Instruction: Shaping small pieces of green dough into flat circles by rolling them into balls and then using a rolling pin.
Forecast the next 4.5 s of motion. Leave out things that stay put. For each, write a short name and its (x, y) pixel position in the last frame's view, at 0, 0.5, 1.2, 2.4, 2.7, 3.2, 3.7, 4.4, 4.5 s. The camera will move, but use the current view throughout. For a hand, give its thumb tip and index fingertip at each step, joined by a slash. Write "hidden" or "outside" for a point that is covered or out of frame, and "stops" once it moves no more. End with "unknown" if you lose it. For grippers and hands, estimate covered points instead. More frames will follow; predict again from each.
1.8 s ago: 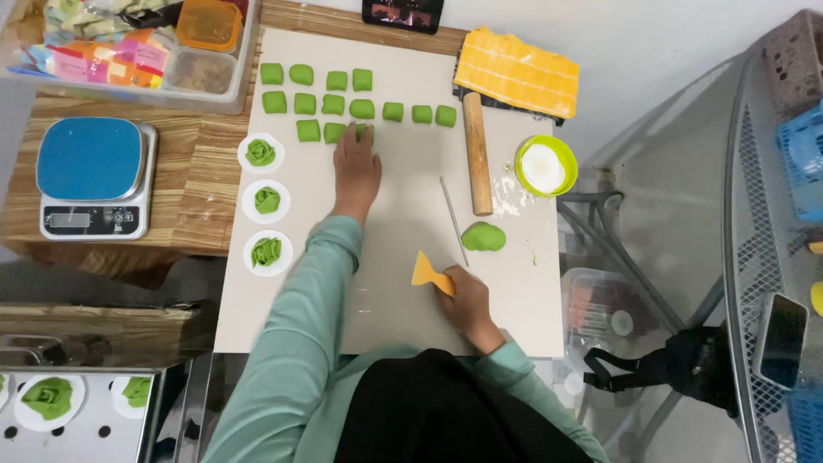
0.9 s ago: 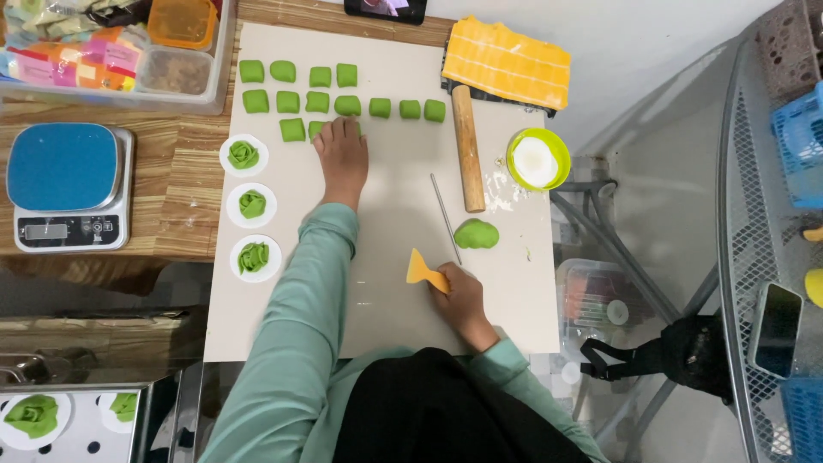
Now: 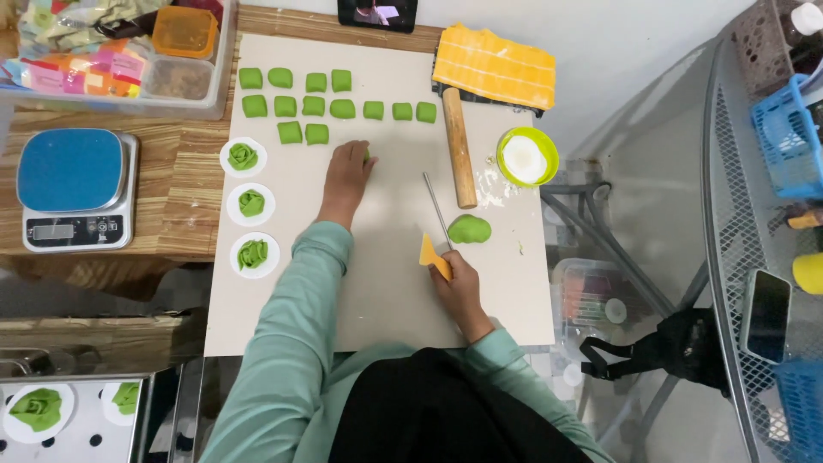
small green dough piece: (366, 154) (373, 185) (384, 234) hidden hidden (373, 231) (384, 232) (397, 233) (389, 231)
orange plastic dough scraper: (433, 258) (440, 254) (515, 242) (502, 237) stops
left hand: (375, 158)/(365, 146) (382, 204)/(384, 203) (394, 228)/(387, 224) (358, 218)/(371, 225) (356, 217)/(368, 227) (376, 242)/(382, 225) (415, 274)/(404, 231) (401, 240)/(401, 226) (400, 234)/(402, 218)
right hand: (432, 265)/(438, 264) (437, 263)/(444, 266) (506, 261)/(522, 249) (379, 268)/(388, 244) (378, 237)/(373, 225) (376, 232)/(374, 222) (397, 228)/(396, 213) (404, 229)/(391, 232) (400, 226)/(383, 225)

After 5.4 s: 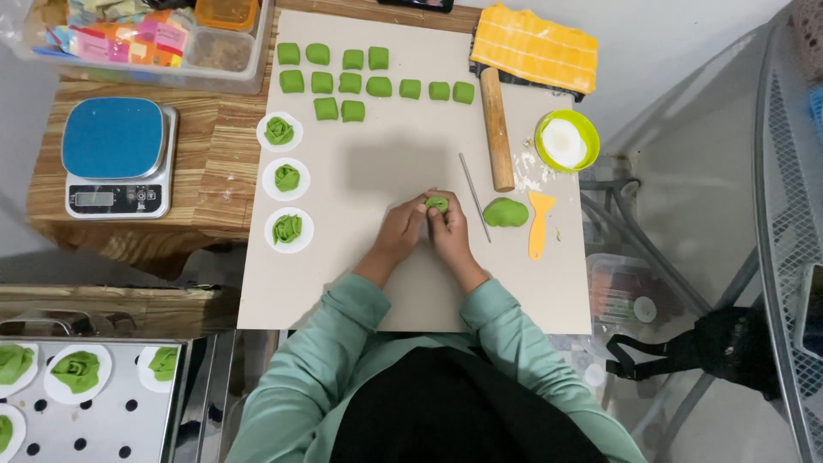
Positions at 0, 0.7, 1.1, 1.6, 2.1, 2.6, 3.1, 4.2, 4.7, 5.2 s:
left hand: (422, 200)/(438, 189) (426, 193)/(436, 183) (415, 190)/(430, 179) (428, 202)/(432, 172) (414, 189)/(423, 173) (422, 201)/(427, 175) (425, 199)/(430, 174) (442, 217)/(427, 171) (446, 216)/(445, 190) (431, 201)/(438, 187)
right hand: (432, 203)/(429, 189) (422, 222)/(435, 182) (420, 214)/(434, 178) (435, 198)/(433, 187) (417, 213)/(430, 182) (430, 200)/(431, 181) (428, 209)/(428, 179) (441, 199)/(436, 196) (454, 195)/(451, 170) (442, 201)/(455, 171)

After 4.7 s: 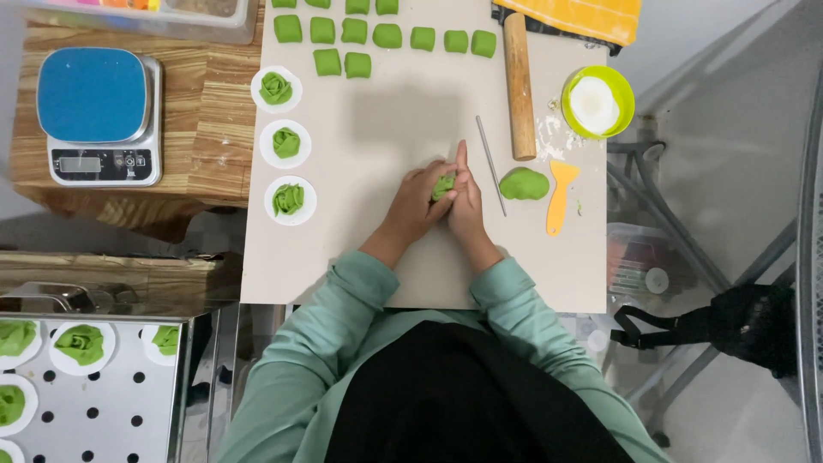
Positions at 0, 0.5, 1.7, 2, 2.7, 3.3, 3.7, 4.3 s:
small green dough piece: (444, 186) (443, 181) (436, 174) (433, 171) (455, 177) (458, 173) (456, 179) (463, 173)
left hand: (458, 194)/(457, 164) (442, 176)/(449, 160) (432, 174)/(442, 163) (425, 166)/(438, 153) (452, 194)/(446, 154) (427, 170)/(423, 140) (431, 174)/(436, 151) (430, 174)/(436, 153)
right hand: (467, 172)/(464, 142) (454, 178)/(469, 143) (446, 185)/(445, 155) (439, 185)/(444, 153) (458, 172)/(455, 168) (465, 169)/(462, 153) (459, 169)/(455, 168) (458, 173)/(465, 155)

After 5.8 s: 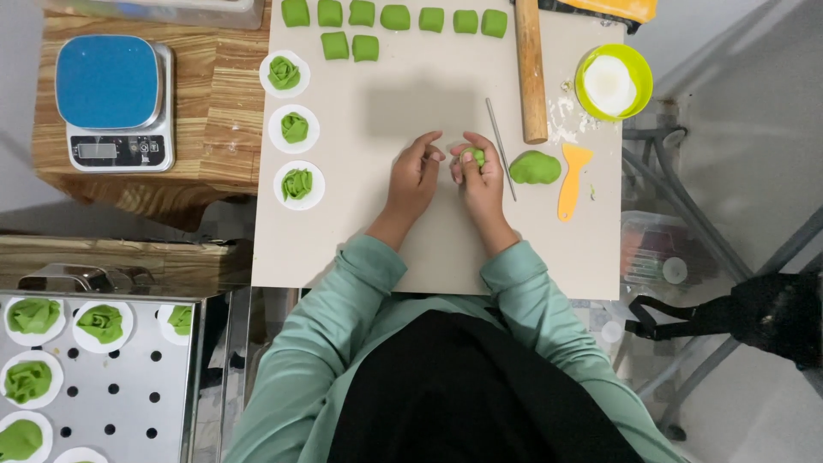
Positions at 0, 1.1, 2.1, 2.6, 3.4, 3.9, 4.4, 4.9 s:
small green dough piece: (475, 157) (471, 152) (463, 160) (448, 157) (421, 145) (410, 159) (413, 172) (405, 157)
left hand: (432, 153)/(440, 132) (431, 152)/(438, 132) (435, 155)/(440, 132) (448, 157)/(465, 142) (421, 148)/(425, 126) (421, 151)/(424, 149) (410, 151)/(418, 187) (416, 148)/(398, 122)
right hand: (468, 153)/(466, 136) (470, 151)/(469, 134) (461, 155)/(457, 144) (448, 162)/(456, 124) (461, 157)/(457, 129) (456, 155)/(448, 133) stops

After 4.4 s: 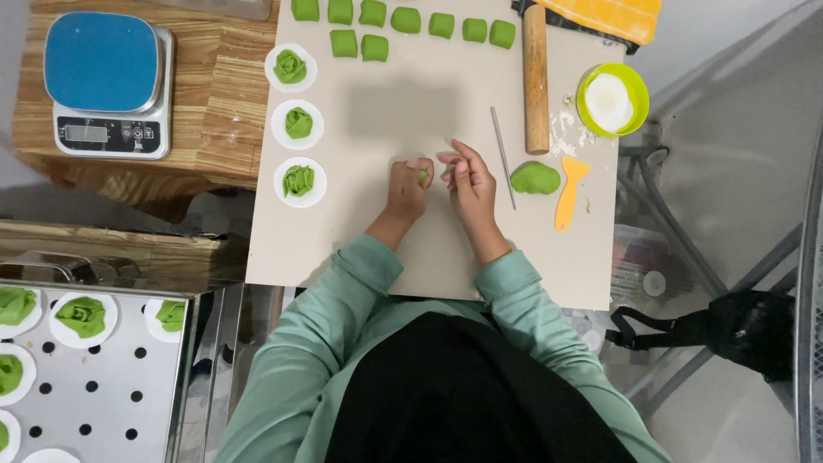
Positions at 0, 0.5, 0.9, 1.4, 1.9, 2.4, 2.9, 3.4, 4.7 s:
small green dough piece: (420, 175) (413, 159) (414, 160) (413, 179) (417, 169) (417, 167) (417, 166) (420, 166) hidden
left hand: (419, 153)/(424, 190) (424, 151)/(408, 124) (425, 156)/(429, 133) (432, 158)/(422, 191) (431, 153)/(429, 164) (438, 156)/(435, 190) (429, 155)/(431, 149) (428, 157)/(436, 149) (440, 160)/(442, 191)

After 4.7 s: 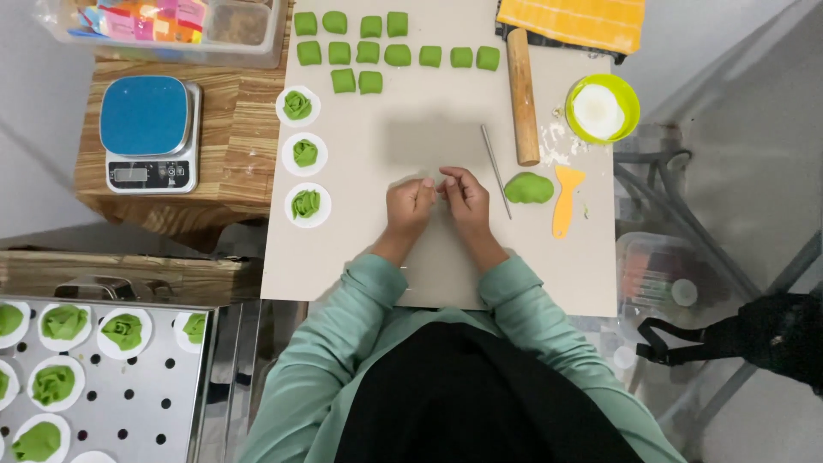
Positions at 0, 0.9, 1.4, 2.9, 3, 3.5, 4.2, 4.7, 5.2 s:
small green dough piece: hidden (422, 167) (441, 174) (444, 173) (440, 174) (448, 176) (428, 170) (436, 178) (446, 180)
left hand: (427, 177)/(432, 206) (418, 171)/(427, 158) (437, 177)/(447, 160) (438, 181)/(445, 172) (433, 179)/(440, 171) (437, 183)/(449, 181) (436, 176)/(436, 169) (430, 174)/(443, 172) (448, 191)/(452, 178)
right hand: (452, 178)/(441, 172) (447, 179)/(441, 167) (441, 182)/(440, 154) (450, 179)/(441, 162) (436, 187)/(443, 156) (447, 180)/(444, 162) (444, 186)/(437, 157) (436, 190)/(437, 156) (446, 179)/(443, 168)

